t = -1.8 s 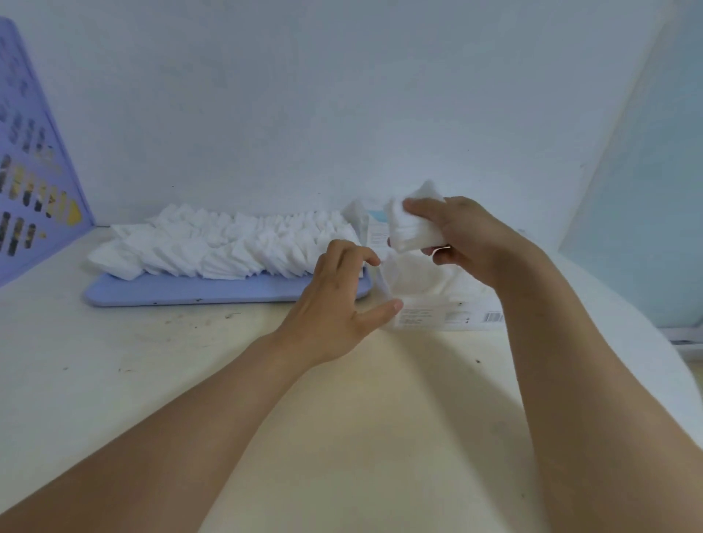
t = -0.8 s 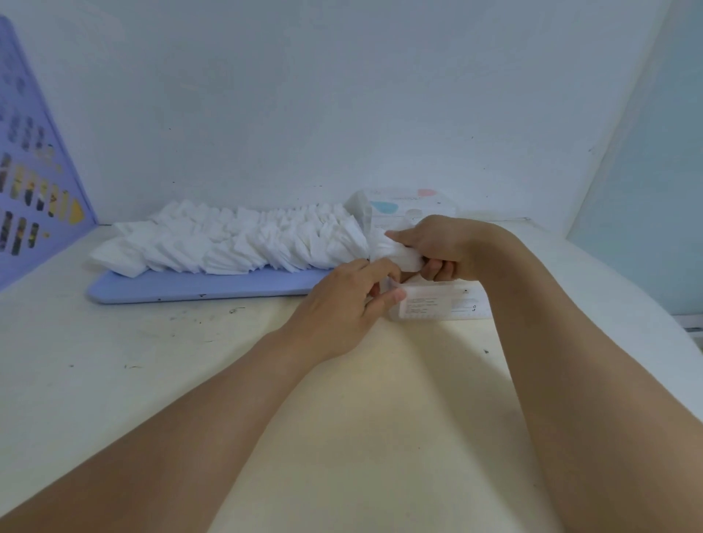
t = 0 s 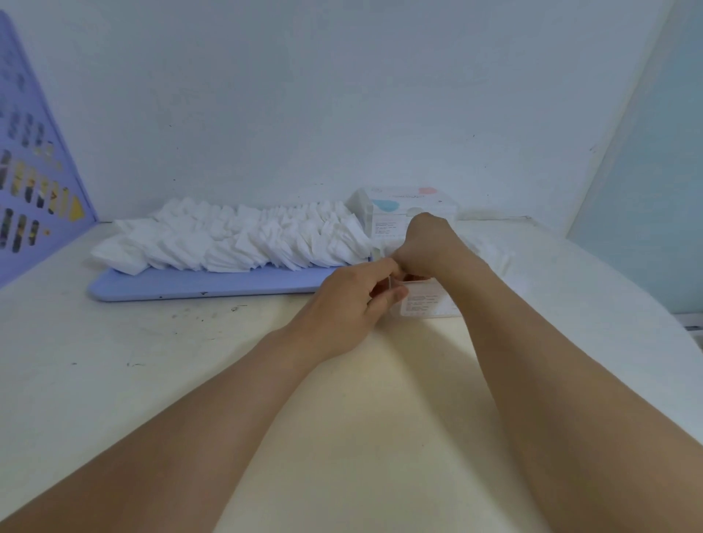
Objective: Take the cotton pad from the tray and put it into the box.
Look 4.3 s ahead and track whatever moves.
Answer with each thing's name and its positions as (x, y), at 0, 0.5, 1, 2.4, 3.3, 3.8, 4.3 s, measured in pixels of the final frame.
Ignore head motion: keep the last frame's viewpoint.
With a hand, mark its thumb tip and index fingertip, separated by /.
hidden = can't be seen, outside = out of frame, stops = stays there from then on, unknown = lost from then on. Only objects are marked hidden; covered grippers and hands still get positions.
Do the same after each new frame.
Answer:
stack of white cotton pads: hidden hidden (355, 243) (338, 245) (340, 194) (319, 229) (321, 222)
left hand: (403, 288)/(403, 290) (405, 287)/(374, 269) (333, 256)/(328, 262) (328, 271)/(324, 253) (299, 220)/(310, 231) (304, 227)/(305, 229) (294, 232)/(307, 233)
right hand: (401, 268)/(413, 255) (380, 227)/(389, 235) (393, 231)/(393, 242) (325, 262)/(350, 251) (338, 201)/(337, 206) (297, 216)/(308, 237) (332, 206)/(343, 227)

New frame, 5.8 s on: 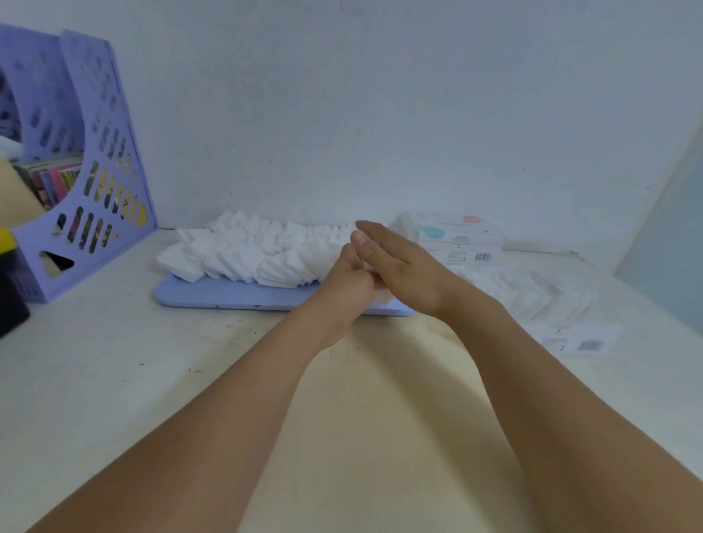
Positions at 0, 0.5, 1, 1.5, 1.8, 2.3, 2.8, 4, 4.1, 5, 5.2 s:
stack of white cotton pads: hidden (304, 240) (318, 253) (319, 250) (328, 248) (355, 248) (361, 243) (373, 243) (374, 244) (373, 249) (359, 251)
left hand: (390, 261)/(392, 256) (325, 241)/(319, 239) (313, 253)/(315, 248) (325, 255)/(325, 250) (331, 244)/(330, 246) (351, 246)/(350, 250) (358, 252)/(351, 257) (375, 269)/(361, 227) (373, 270)/(364, 228) (366, 264)/(368, 236) (368, 247)/(366, 233)
right hand: (354, 235)/(354, 220) (359, 276)/(389, 252) (377, 269)/(385, 258) (401, 253)/(403, 264) (401, 232)/(402, 233) (375, 254)/(374, 262) (375, 251)/(373, 260) (395, 251)/(384, 228) (395, 250)/(386, 227) (384, 241)/(385, 230) (370, 250)/(372, 228)

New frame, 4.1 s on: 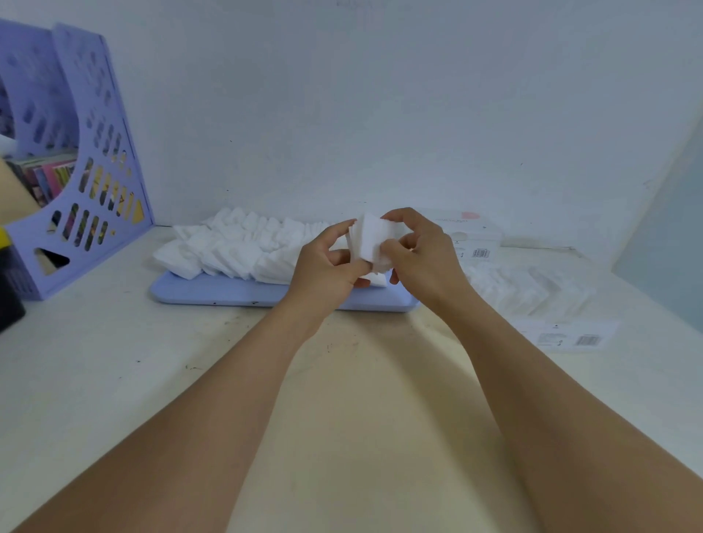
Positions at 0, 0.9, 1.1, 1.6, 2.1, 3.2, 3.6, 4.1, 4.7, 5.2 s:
stack of white cotton pads: (371, 240) (371, 245) (357, 247) (347, 235) (297, 231) (347, 236) (350, 249) (357, 250) (287, 229) (302, 241)
left hand: (371, 266)/(362, 224) (363, 260)/(365, 232) (365, 243)/(364, 229) (337, 225)/(334, 219) (309, 229)/(302, 227) (342, 238)/(333, 247) (338, 229)/(345, 244) (353, 221)/(356, 238) (298, 205)/(289, 227) (299, 232)/(293, 234)
right hand: (392, 245)/(383, 223) (382, 237)/(382, 225) (367, 246)/(369, 224) (384, 208)/(370, 201) (359, 281)/(365, 259) (363, 229)/(353, 234) (361, 242)/(360, 248) (362, 210)/(365, 209) (347, 282)/(370, 242) (360, 261)/(362, 253)

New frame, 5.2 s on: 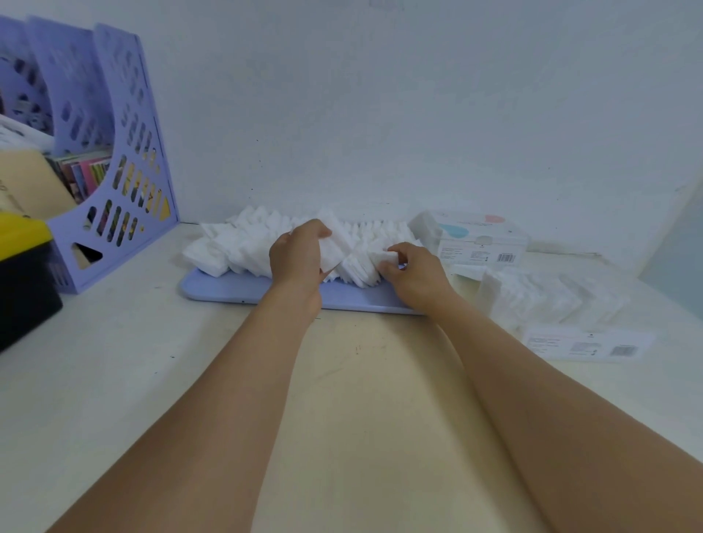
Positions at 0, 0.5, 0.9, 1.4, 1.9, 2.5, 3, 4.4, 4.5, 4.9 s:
stack of white cotton pads: (330, 242) (330, 239) (413, 256) (418, 264) (422, 268) (408, 267) (421, 266) (664, 280) (646, 292) (611, 319)
left hand: (328, 233)/(321, 235) (334, 232)/(322, 238) (405, 255)/(394, 260) (400, 259)/(402, 265) (401, 243)/(408, 254) (411, 254)/(407, 266) (407, 237)/(431, 248) (605, 370)/(583, 319) (600, 351)/(582, 314) (571, 326)/(556, 316)
right hand: (385, 263)/(386, 254) (411, 233)/(413, 248) (432, 253)/(417, 244) (424, 263)/(414, 257) (425, 267)/(420, 264) (454, 233)/(445, 241) (421, 260)/(446, 271) (644, 262)/(661, 277) (628, 277)/(649, 288) (575, 317)/(628, 311)

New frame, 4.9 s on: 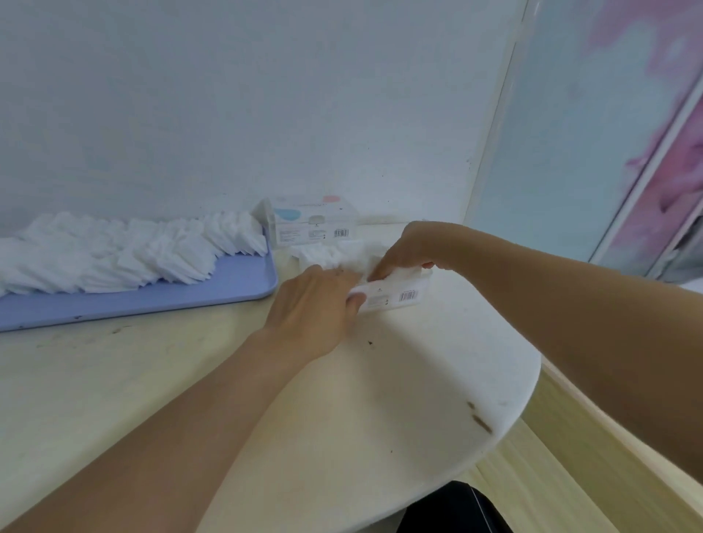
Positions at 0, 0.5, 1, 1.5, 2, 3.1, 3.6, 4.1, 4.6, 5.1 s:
stack of white cotton pads: hidden hidden (190, 257) (190, 257) (189, 251) (230, 263) (230, 269) (230, 260) (234, 253) (240, 257)
left hand: (361, 284)/(356, 278) (354, 286)/(343, 285) (318, 272)/(313, 253) (82, 288)/(82, 257) (120, 290)/(133, 259) (206, 274)/(211, 261) (167, 246)/(232, 278) (190, 267)/(221, 266) (184, 265)/(195, 263) (193, 275)/(216, 272)
right hand: (374, 276)/(407, 264) (363, 283)/(406, 231) (335, 229)/(364, 195) (131, 289)/(190, 230) (152, 271)/(187, 247) (203, 238)/(212, 241) (206, 248)/(212, 238) (211, 258)/(225, 248) (224, 248)/(235, 239) (226, 254)/(230, 241)

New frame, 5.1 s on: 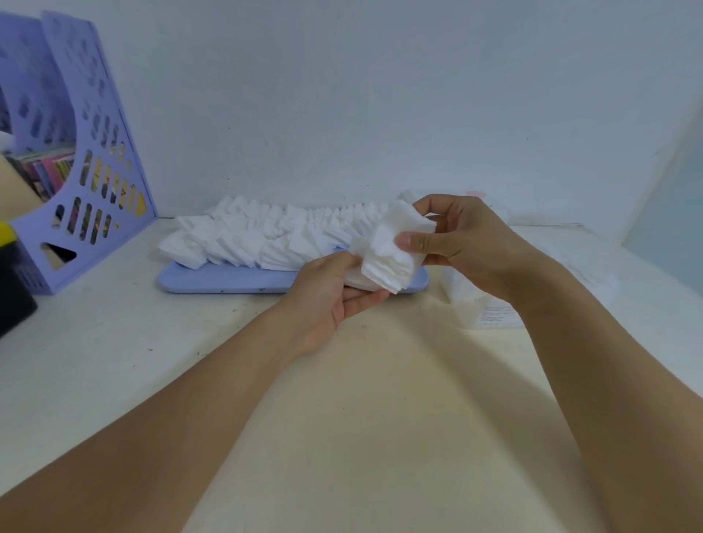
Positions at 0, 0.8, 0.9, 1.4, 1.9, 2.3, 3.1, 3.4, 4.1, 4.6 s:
stack of white cotton pads: (392, 248) (391, 255) (392, 252) (388, 252) (393, 249) (392, 253) (383, 254) (383, 265) (379, 263) (379, 253)
left hand: (361, 262)/(380, 261) (382, 278)/(396, 269) (379, 277)/(394, 268) (378, 275)/(394, 267) (376, 271)/(398, 264) (378, 272)/(397, 266) (364, 262)/(394, 262) (362, 249)/(389, 261) (368, 260)/(391, 262) (363, 258)/(376, 262)
right hand: (402, 245)/(401, 232) (400, 250)/(399, 235) (401, 246)/(401, 232) (398, 244)/(397, 231) (402, 243)/(391, 230) (401, 244)/(390, 233) (393, 248)/(383, 236) (385, 261)/(371, 232) (382, 253)/(367, 231) (398, 207)/(390, 210)

